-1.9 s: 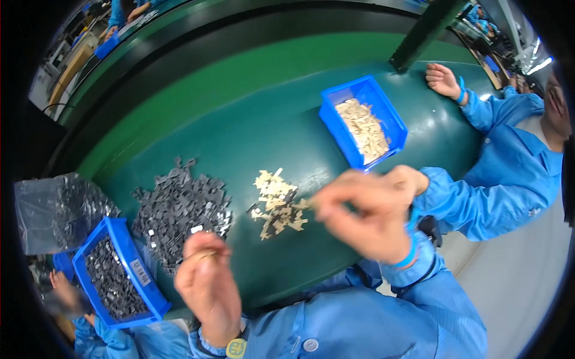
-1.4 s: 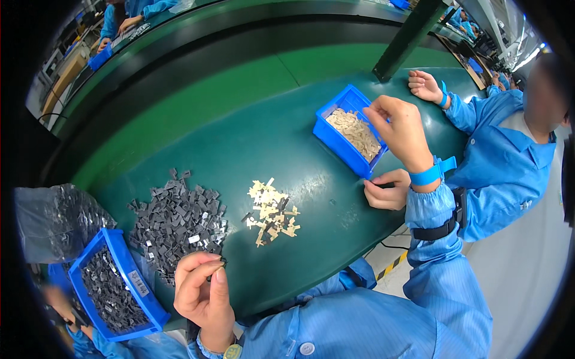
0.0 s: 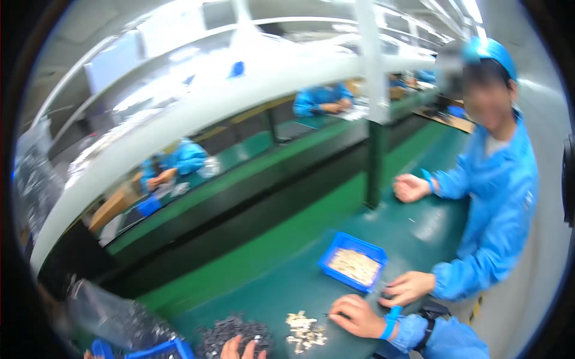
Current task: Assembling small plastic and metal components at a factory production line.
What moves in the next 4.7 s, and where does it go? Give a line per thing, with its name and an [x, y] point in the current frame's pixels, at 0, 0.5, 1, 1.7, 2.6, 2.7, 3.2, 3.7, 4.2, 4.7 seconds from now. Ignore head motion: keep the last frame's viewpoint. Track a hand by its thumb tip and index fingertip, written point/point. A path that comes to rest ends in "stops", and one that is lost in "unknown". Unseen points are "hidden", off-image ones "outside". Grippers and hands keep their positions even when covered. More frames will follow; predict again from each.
clear packet of beige sticker sheets: hidden [75, 139] [75, 139] [108, 130] [124, 124] [128, 121] [65, 184] [61, 198] [169, 124] [362, 264]
small black adhesive strip: hidden hidden hidden hidden hidden hidden hidden [327, 140] [412, 45] hidden
left hand: [260, 353]/[252, 344] outside [85, 155]/[59, 125] [91, 159]/[90, 157] [78, 159]/[79, 156] [84, 149]/[85, 146] unknown
right hand: [333, 318]/[335, 315] [343, 296]/[348, 294] [385, 290]/[388, 288] [381, 282]/[385, 280] [383, 296]/[386, 292] [380, 293]/[383, 288] [353, 223]/[360, 218] [317, 184]/[324, 149] [451, 114]/[405, 59] [467, 226]/[468, 163]

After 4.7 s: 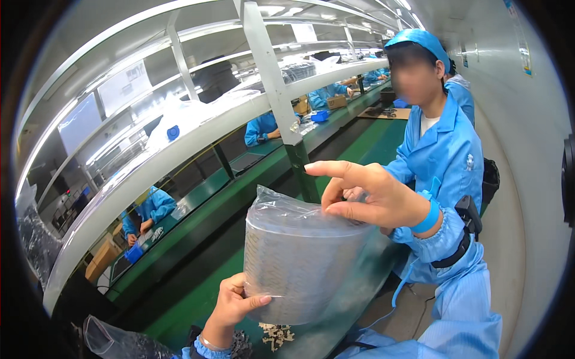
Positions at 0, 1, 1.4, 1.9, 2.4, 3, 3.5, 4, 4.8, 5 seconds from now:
clear packet of beige sticker sheets: [301, 260] [356, 193] stops
small black adhesive strip: hidden hidden hidden hidden [291, 308] hidden hidden hidden [283, 309] [274, 315]
left hand: [269, 298]/[266, 279] [313, 244]/[308, 230] outside/[187, 357] [283, 348]/[275, 333] [241, 346]/[236, 338] [241, 336]/[237, 330] [240, 330]/[237, 331] [228, 331]/[226, 331] [257, 330]/[261, 322] [275, 328]/[279, 318]
right hand: [336, 210]/[310, 164] [377, 138]/[381, 118] [331, 256]/[332, 255] [293, 319]/[285, 311] [293, 313]/[292, 307] [284, 319]/[285, 317] [284, 319]/[285, 317] [286, 319]/[286, 317] [289, 316]/[287, 310] [284, 328]/[277, 316]

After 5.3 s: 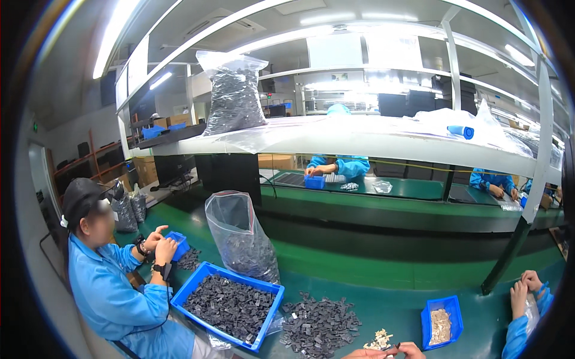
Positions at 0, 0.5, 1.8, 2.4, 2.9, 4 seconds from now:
large empty clear plastic bag: [465, 119] [465, 119] [464, 118] [484, 88] [518, 128] [416, 92]
small black adhesive strip: [397, 346] hidden hidden [551, 91] hidden hidden
left hand: [385, 357]/[396, 353] [310, 348]/[324, 345] [299, 331]/[311, 330] [321, 338]/[332, 338] [332, 335]/[343, 335] [302, 337]/[314, 336]
right hand: outside/[396, 350] [299, 173]/[295, 133] [493, 117]/[493, 104] [544, 109]/[550, 96] unknown

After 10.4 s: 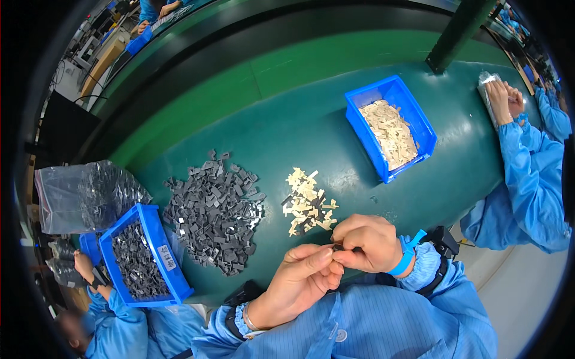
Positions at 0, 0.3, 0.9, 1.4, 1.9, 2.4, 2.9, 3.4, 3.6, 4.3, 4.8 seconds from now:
small black adhesive strip: [336, 248] [194, 281] hidden hidden hidden hidden hidden hidden hidden hidden hidden
small dark gray plastic piece: [335, 248] [194, 281] hidden hidden hidden hidden hidden hidden hidden hidden hidden
small black adhesive strip: hidden hidden hidden [303, 234] [315, 236] [313, 231] [323, 236] [322, 234] [325, 232] [291, 236] [388, 196]
beige backing paper scrap: hidden hidden hidden hidden [316, 236] [318, 234] [324, 238] [324, 236] [326, 234] [411, 125] [422, 165]
left hand: [317, 251]/[331, 250] [187, 297]/[182, 278] [139, 258]/[124, 243] [303, 245]/[312, 231] [315, 246]/[321, 234] [314, 242]/[320, 239] [318, 242]/[319, 231] [319, 244]/[319, 230] [323, 242]/[323, 228] [289, 241]/[286, 234] [381, 206]/[383, 201]
right hand: [328, 259]/[342, 245] [340, 219]/[343, 208] [297, 203]/[292, 196] [309, 230]/[310, 222] [327, 245]/[323, 229] [342, 223]/[334, 219] [332, 241]/[326, 237] [331, 239]/[320, 232] [333, 235]/[324, 229] [418, 131]/[420, 126] [427, 172]/[434, 166]

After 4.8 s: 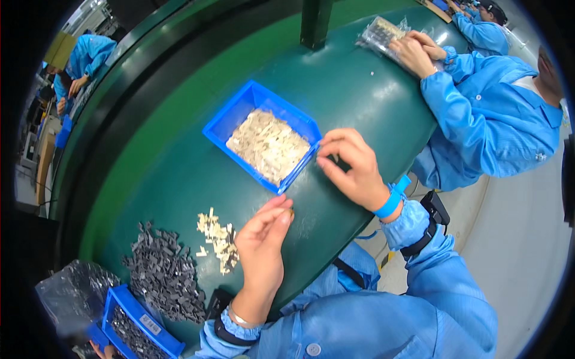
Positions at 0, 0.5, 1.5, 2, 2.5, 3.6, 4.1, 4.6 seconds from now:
small black adhesive strip: [290, 208] [291, 242] [247, 287] [251, 285] [253, 280] [225, 314] [216, 247] [218, 243]
beige backing paper scrap: [317, 160] [334, 160] [330, 151] [325, 162] hidden hidden hidden hidden
left hand: [287, 222]/[288, 215] [286, 249]/[288, 244] [243, 287]/[243, 282] [246, 288]/[243, 282] [246, 284]/[247, 278] [231, 322]/[229, 324] [189, 267]/[176, 258] [186, 264]/[184, 261]
right hand: [327, 163]/[330, 155] [337, 166]/[336, 157] [340, 160]/[334, 148] [335, 170]/[331, 165] [333, 170]/[331, 167] [226, 316]/[228, 308] [222, 250]/[225, 247] [230, 258]/[223, 243]

